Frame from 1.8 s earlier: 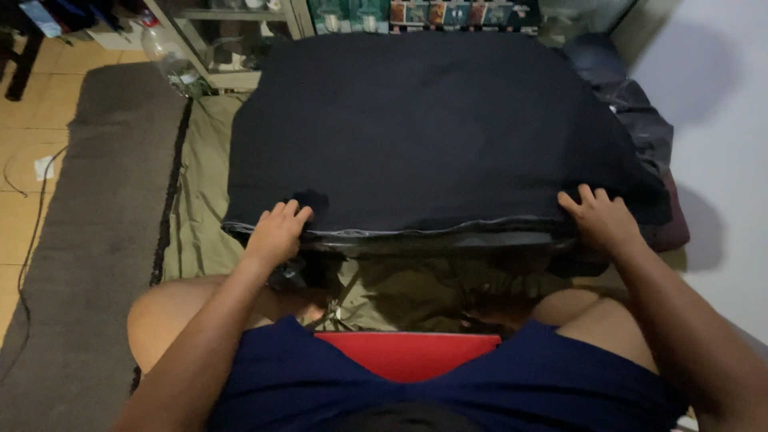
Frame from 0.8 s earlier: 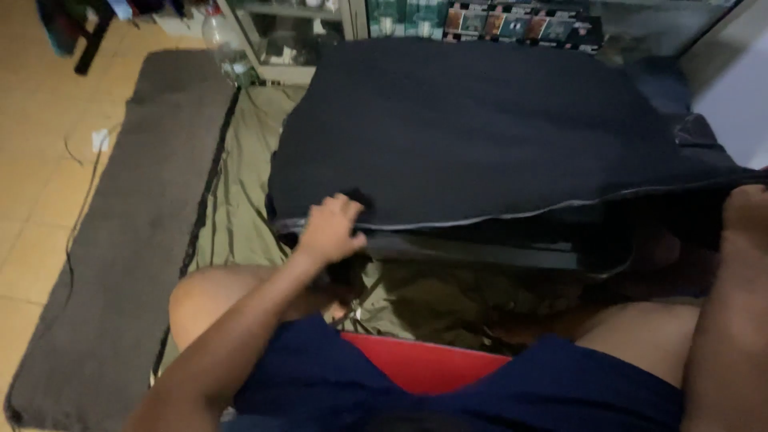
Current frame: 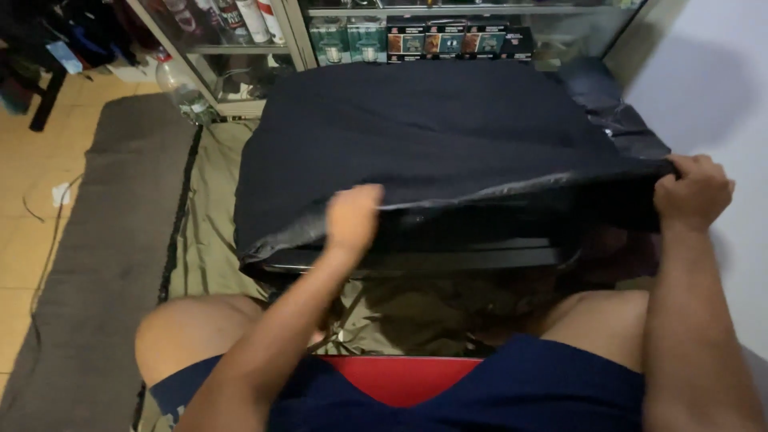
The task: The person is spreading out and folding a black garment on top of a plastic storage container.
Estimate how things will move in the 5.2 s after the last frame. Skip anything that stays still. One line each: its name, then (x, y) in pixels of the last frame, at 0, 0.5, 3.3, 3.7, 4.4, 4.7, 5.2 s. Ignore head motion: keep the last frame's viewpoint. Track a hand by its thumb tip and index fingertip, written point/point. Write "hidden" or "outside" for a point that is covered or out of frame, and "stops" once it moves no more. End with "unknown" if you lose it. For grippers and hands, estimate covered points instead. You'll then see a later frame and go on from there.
black fleece garment with grey lining: (438, 146) (435, 148) (418, 165) (402, 169) (397, 163) (364, 164) (382, 150)
left hand: (371, 201)/(377, 199) (234, 239)/(242, 236) (214, 229)/(208, 216) (227, 207)/(215, 197) (243, 235)/(231, 213) (222, 225)/(213, 217) (201, 236)/(198, 228)
right hand: (673, 177)/(668, 154) (670, 176)/(665, 156) (590, 245)/(609, 230) (238, 222)/(211, 174) (288, 90)/(280, 78) (314, 66)/(290, 50) (390, 70)/(376, 46)

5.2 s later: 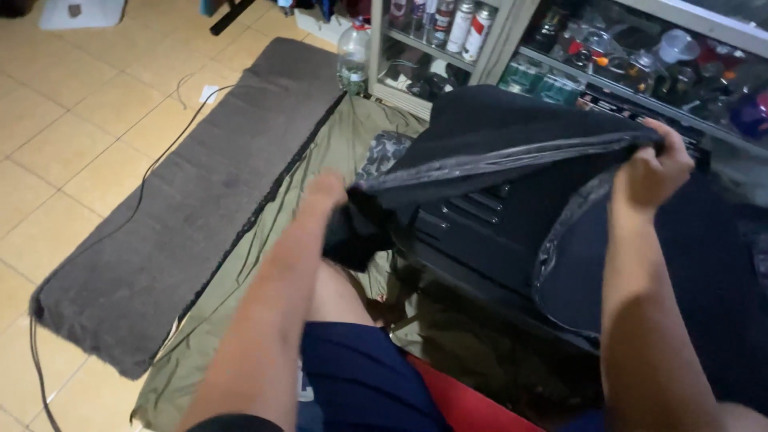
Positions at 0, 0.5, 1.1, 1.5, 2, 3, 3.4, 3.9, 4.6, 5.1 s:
black fleece garment with grey lining: (576, 204) (547, 179) (523, 202) (522, 206) (590, 219) (626, 244) (620, 238) (625, 248) (633, 253) (619, 243)
left hand: (343, 194)/(341, 186) (296, 209)/(296, 208) (174, 157)/(158, 144) (187, 80)/(185, 71) (496, 261)/(524, 258) (537, 264)/(545, 249) (524, 279)/(540, 246) (548, 268)/(543, 263) (515, 138)/(519, 130) (477, 63)/(478, 58)
right hand: (646, 144)/(644, 118) (636, 135)/(628, 116) (415, 245)/(402, 228) (379, 261)/(370, 253) (568, 226)/(535, 231) (562, 259)/(556, 249) (596, 270)/(598, 255) (570, 325)/(576, 299) (573, 353)/(560, 324) (569, 336)/(564, 317)

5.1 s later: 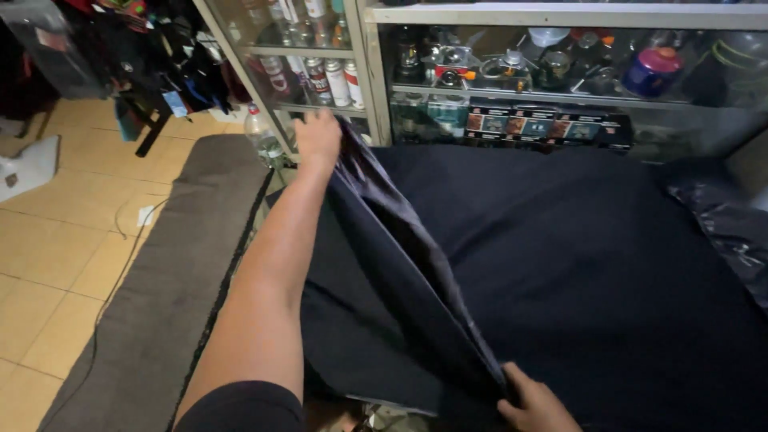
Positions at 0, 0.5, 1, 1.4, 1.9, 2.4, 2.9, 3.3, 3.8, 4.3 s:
black fleece garment with grey lining: (522, 276) (520, 277) (534, 276) (526, 281) (532, 283) (538, 280) (535, 279) (535, 279) (537, 283) (473, 313)
left hand: (326, 132)/(329, 125) (293, 135)/(292, 133) (380, 131)/(378, 127) (449, 293)/(476, 276) (442, 244)/(444, 247) (449, 212)/(455, 212) (422, 228)/(441, 210) (455, 209)/(460, 206) (502, 360)/(507, 316) (237, 341)/(243, 314)
right hand: (499, 403)/(492, 378) (513, 391)/(498, 369) (512, 390)/(511, 389) (493, 368)/(491, 360) (496, 384)/(507, 375) (499, 375)/(518, 374) (502, 383)/(517, 349) (506, 387)/(512, 371) (503, 353)/(503, 344) (611, 265)/(627, 261)

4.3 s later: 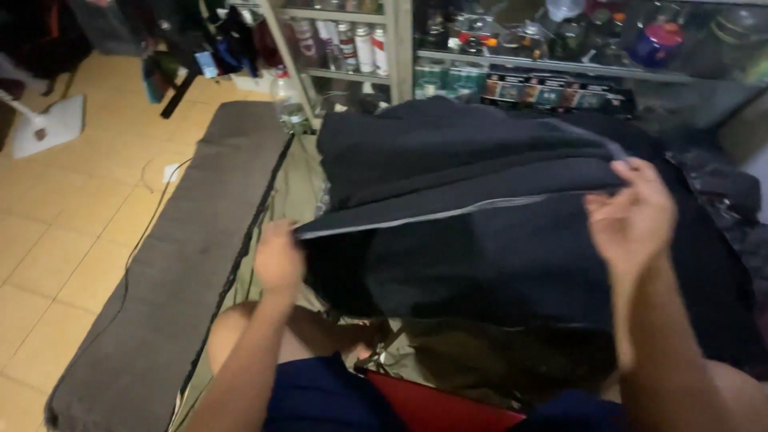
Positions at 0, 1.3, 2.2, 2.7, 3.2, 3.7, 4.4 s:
black fleece garment with grey lining: (498, 216) (506, 199) (496, 204) (513, 197) (453, 197) (456, 201) (462, 207)
left hand: (291, 247)/(296, 227) (342, 264)/(343, 241) (281, 234)/(284, 233) (321, 252)/(330, 230) (221, 242)/(224, 235) (226, 254)/(220, 252) (262, 208)/(264, 209)
right hand: (613, 169)/(626, 165) (646, 289)/(660, 275) (645, 162)/(648, 140) (697, 293)/(693, 291) (565, 259)/(573, 262) (608, 282)/(618, 286) (621, 263)/(620, 263)

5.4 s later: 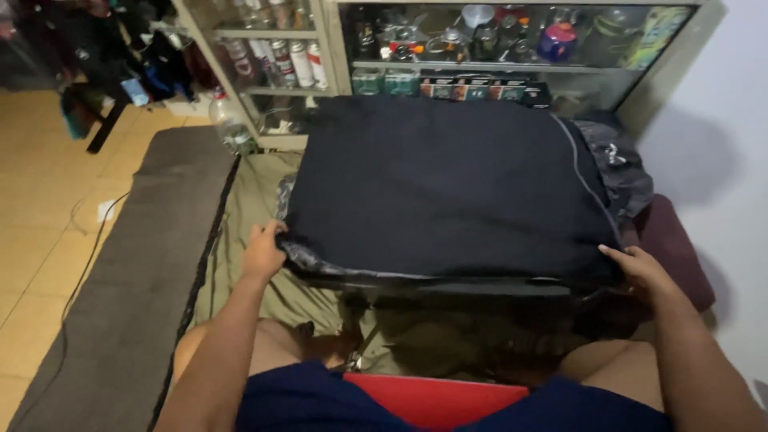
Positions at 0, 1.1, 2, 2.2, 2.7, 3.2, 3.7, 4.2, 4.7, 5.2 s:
black fleece garment with grey lining: (450, 190) (444, 193) (447, 88) (475, 35) (454, 186) (454, 181) (452, 189) (448, 233) (450, 213) (438, 224)
left hand: (272, 253)/(285, 235) (243, 260)/(248, 248) (197, 31)/(207, 29) (197, 0)/(207, 5) (265, 255)/(275, 252) (434, 229)/(430, 210) (310, 228)/(285, 245) (283, 306)/(255, 303) (356, 205)/(348, 183) (315, 163)/(329, 152)
right hand: (602, 247)/(611, 253) (624, 246)/(632, 243) (726, 89)/(717, 69) (765, 38)/outside (617, 243)/(631, 249) (447, 236)/(446, 212) (586, 225)/(626, 232) (611, 299)/(621, 293) (523, 202)/(528, 189) (517, 155)/(513, 144)

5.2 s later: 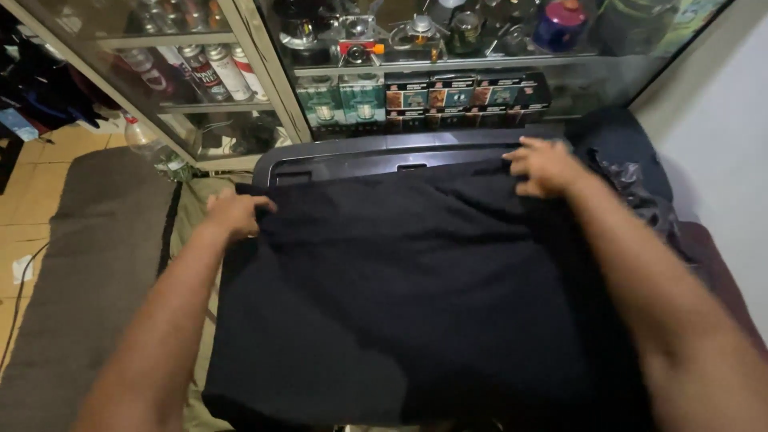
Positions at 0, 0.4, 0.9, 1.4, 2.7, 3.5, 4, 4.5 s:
black fleece garment with grey lining: (426, 294) (434, 287) (427, 295) (424, 270) (425, 270) (435, 297) (406, 282) (396, 286)
left hand: (256, 226)/(273, 206) (251, 236)/(271, 197) (257, 189)/(239, 187) (226, 155)/(214, 143) (421, 280)/(412, 247) (375, 350)/(379, 324) (309, 317)/(294, 286) (295, 330)/(276, 297)
right hand: (521, 190)/(515, 173) (584, 197)/(580, 191) (584, 161)/(593, 149) (592, 143)/(607, 143) (649, 272)/(687, 262) (581, 309)/(585, 305) (518, 219)/(524, 186) (534, 247)/(535, 220)

